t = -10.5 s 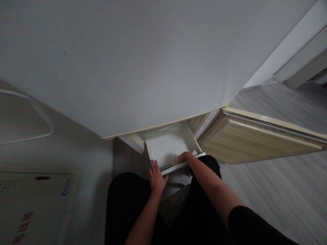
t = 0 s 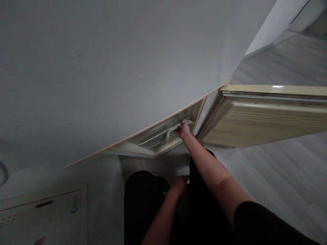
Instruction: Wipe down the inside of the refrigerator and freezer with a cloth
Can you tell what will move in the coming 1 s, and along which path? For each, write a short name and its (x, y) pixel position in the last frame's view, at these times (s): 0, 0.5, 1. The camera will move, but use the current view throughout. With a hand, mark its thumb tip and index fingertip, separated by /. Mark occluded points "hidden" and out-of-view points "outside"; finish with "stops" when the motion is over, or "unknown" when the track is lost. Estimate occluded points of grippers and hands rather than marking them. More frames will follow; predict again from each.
white cloth: (175, 129) (185, 132) (189, 133)
right hand: (180, 122)/(177, 120) (190, 125)/(188, 124) (195, 126)/(192, 125)

